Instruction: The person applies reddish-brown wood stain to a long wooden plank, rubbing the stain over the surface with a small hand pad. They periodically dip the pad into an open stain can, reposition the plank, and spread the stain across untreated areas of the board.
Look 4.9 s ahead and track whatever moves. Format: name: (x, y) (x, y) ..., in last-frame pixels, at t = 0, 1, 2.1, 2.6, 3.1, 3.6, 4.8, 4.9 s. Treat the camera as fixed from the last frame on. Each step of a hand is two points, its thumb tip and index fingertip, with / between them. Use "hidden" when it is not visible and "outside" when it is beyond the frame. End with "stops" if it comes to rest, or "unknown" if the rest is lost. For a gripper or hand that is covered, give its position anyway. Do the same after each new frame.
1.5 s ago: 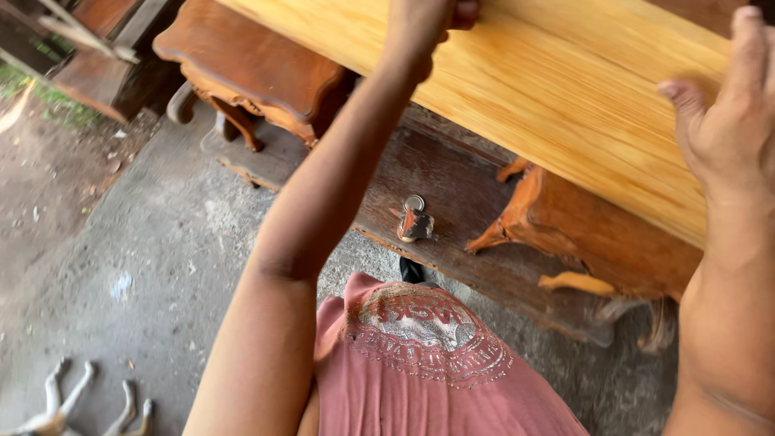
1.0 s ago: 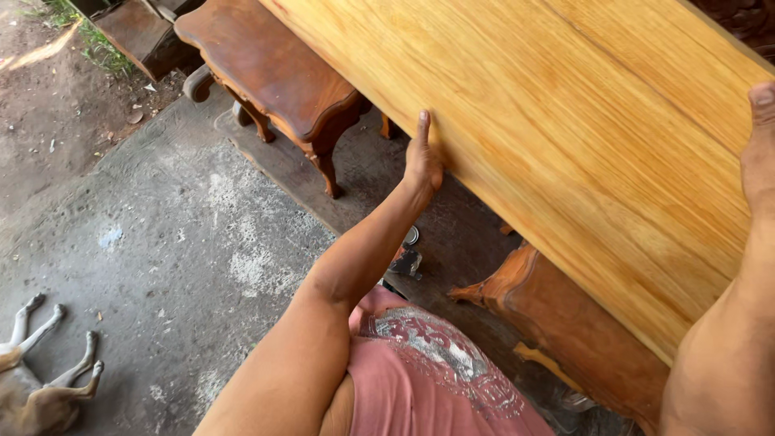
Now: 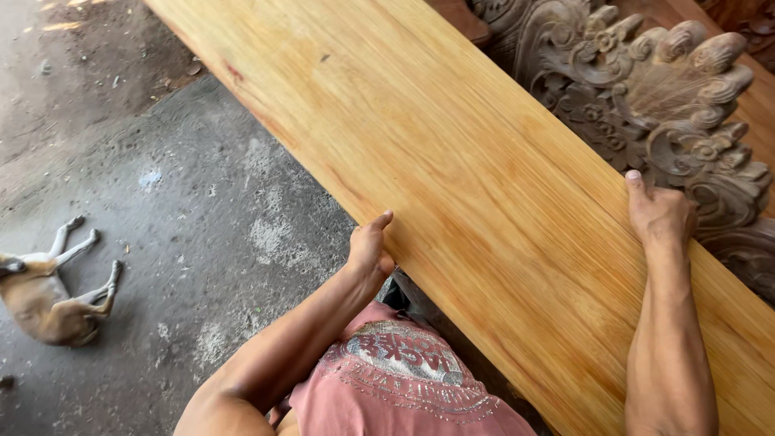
long wooden plank: (472, 194) (393, 107) stops
open yellow and brown stain can: (415, 267) (415, 267) hidden (385, 273) (268, 255) (375, 173) (367, 64) (367, 64)
flat dark metal scraper: (418, 262) (418, 262) hidden (407, 277) (415, 291) (541, 265) (382, 118) (364, 93)
narrow knife with stained tip: hidden hidden hidden (383, 255) (269, 250) (385, 173) (413, 104) (413, 104)
left hand: (386, 212)/(384, 213) (389, 220)/(385, 205) (421, 286)/(408, 255) (401, 290)/(389, 253) (299, 275)/(275, 229) (391, 212)/(395, 159) outside (316, 126)/(331, 80)
right hand: (627, 171)/(640, 196) (471, 247)/(486, 227) (438, 257)/(443, 257) (424, 272)/(424, 272) (448, 301)/(455, 302) (556, 287)/(567, 280) (397, 139)/(408, 133) (385, 110)/(400, 110)

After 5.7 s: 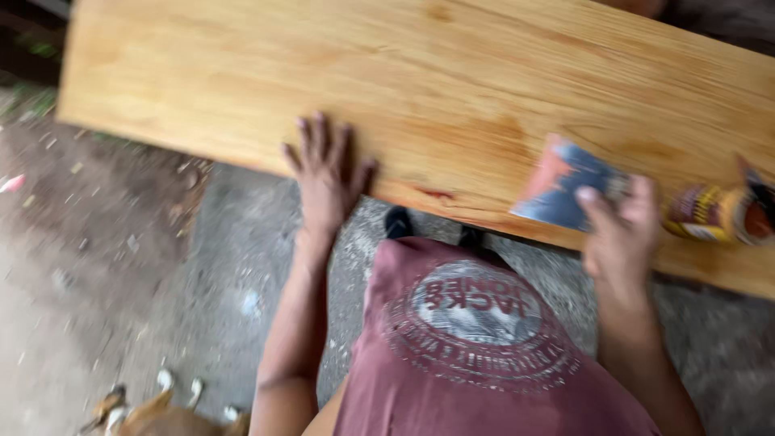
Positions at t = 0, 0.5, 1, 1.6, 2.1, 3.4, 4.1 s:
open yellow and brown stain can: (717, 214) (717, 214) (681, 199) (636, 170) stops
flat dark metal scraper: (567, 185) (514, 185) (446, 138) (476, 124) (564, 122) (619, 118) (606, 115)
narrow knife with stained tip: (758, 187) (758, 187) (706, 175) (688, 160) hidden (765, 183) (661, 174)
left hand: (369, 162)/(339, 124) (491, 185)/(492, 174) (416, 134)/(416, 151) (452, 127)/(457, 123) (531, 126)/(540, 124) (590, 123)/(593, 121) (569, 119)/(580, 108)
right hand: (586, 194)/(610, 181) (529, 202)/(544, 178) (648, 216)/(747, 170) (678, 206)/(716, 153) (741, 207)/(741, 188) outside (669, 214)/(684, 189)

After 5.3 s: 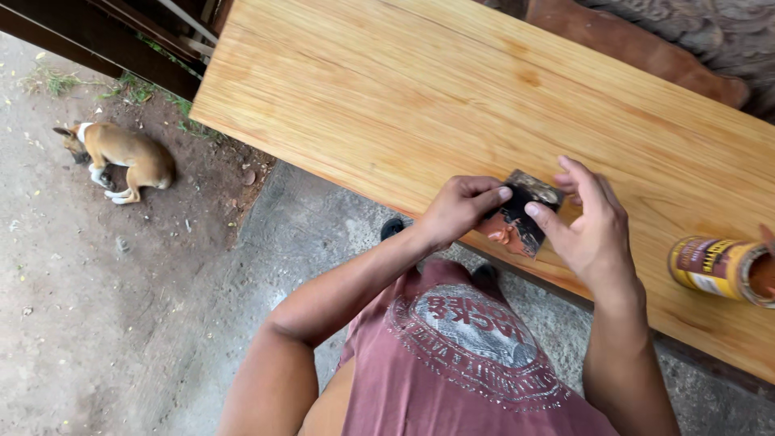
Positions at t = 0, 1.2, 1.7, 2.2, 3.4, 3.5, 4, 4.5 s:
flat dark metal scraper: (521, 212) (453, 170) (405, 84) (422, 78) (300, 57) (292, 96) (366, 58) (288, 34)
left hand: (508, 192)/(511, 206) (248, 94)/(232, 71) (256, 86)/(240, 62) (275, 110)/(253, 75) (270, 115)/(250, 86) (266, 112)/(239, 81) (266, 113)/(241, 81) (243, 115)/(242, 86)
right hand: (534, 207)/(564, 163) (459, 171)/(468, 161) (414, 103)/(411, 85) (409, 100)/(414, 101) (300, 69)/(299, 34) (298, 101)/(288, 73) (359, 66)/(359, 66) (307, 53)/(308, 31)

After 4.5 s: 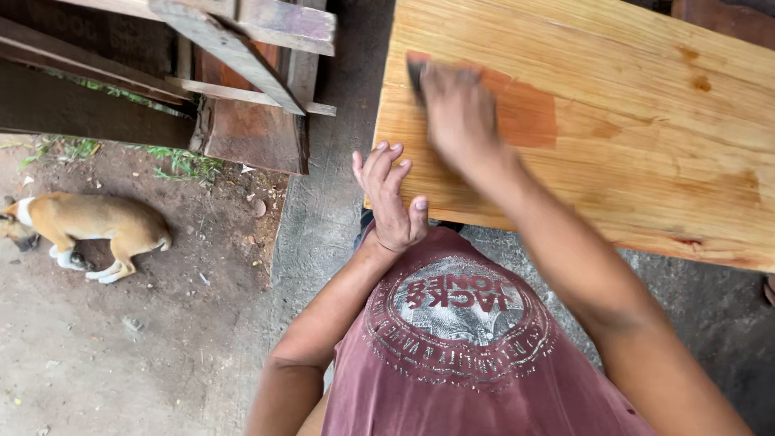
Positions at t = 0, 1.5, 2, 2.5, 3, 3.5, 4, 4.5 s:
flat dark metal scraper: (419, 80) (407, 64) (392, 98) (479, 166) outside (459, 8) (411, 23) (394, 74)
left hand: (422, 197)/(406, 162) (419, 196)/(390, 162) (412, 204)/(389, 162) (426, 184)/(408, 165) (426, 181)/(406, 161) stops
right hand: (451, 100)/(445, 74) (426, 88)/(417, 67) (405, 105)/(398, 84) (499, 139)/(475, 126) outside (469, 1)/outside (417, 28)/(403, 6) (404, 77)/(388, 55)

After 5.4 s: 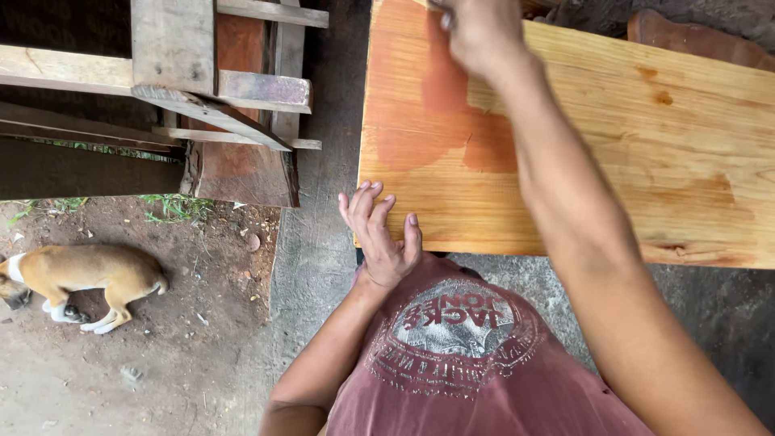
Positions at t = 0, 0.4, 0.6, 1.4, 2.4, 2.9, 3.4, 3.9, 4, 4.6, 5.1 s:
flat dark metal scraper: (438, 10) (507, 60) (474, 63) (497, 134) (473, 100) (457, 78) (559, 134) (524, 143) (591, 74) (631, 62) (523, 141)
left hand: (409, 214)/(391, 196) (409, 214)/(394, 197) (409, 215)/(391, 198) (406, 214)/(390, 198) (409, 214)/(397, 198) (403, 215)/(392, 200) (408, 207)/(393, 188) (443, 214)/(433, 194) (440, 213)/(431, 194) (440, 213)/(435, 195) (437, 221)/(433, 205)
right hand: (437, 31)/(429, 28) (498, 61)/(481, 51) (483, 82)/(472, 57) (526, 128)/(496, 110) (523, 18)/(521, 16) (475, 92)/(450, 68) (563, 143)/(544, 121) (558, 129)/(535, 114) (588, 93)/(570, 80) (616, 76)/(626, 69) (533, 151)/(521, 138)

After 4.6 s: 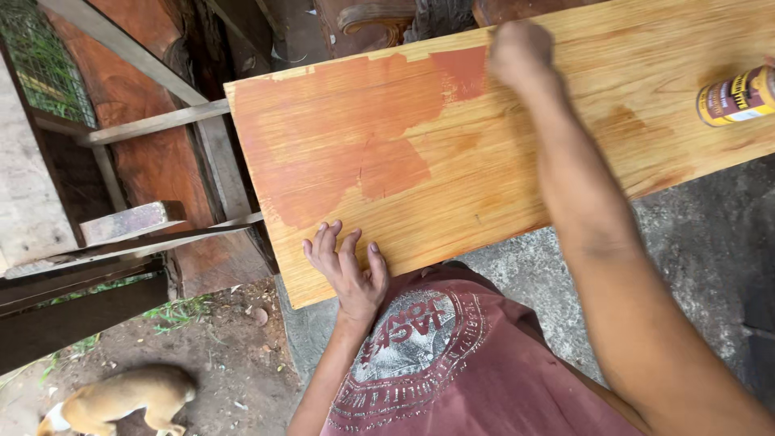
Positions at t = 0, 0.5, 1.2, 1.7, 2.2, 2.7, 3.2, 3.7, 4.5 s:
flat dark metal scraper: (493, 42) (425, 149) (455, 129) (455, 52) (411, 76) (372, 98) (453, 169) (406, 120) hidden
right hand: (486, 59)/(493, 49) (436, 155)/(423, 147) (478, 122)/(458, 115) (453, 65)/(439, 39) (476, 15)/(480, 19) (372, 113)/(366, 110) (459, 169)/(439, 160) (421, 145)/(409, 139) (371, 47)/(374, 50)

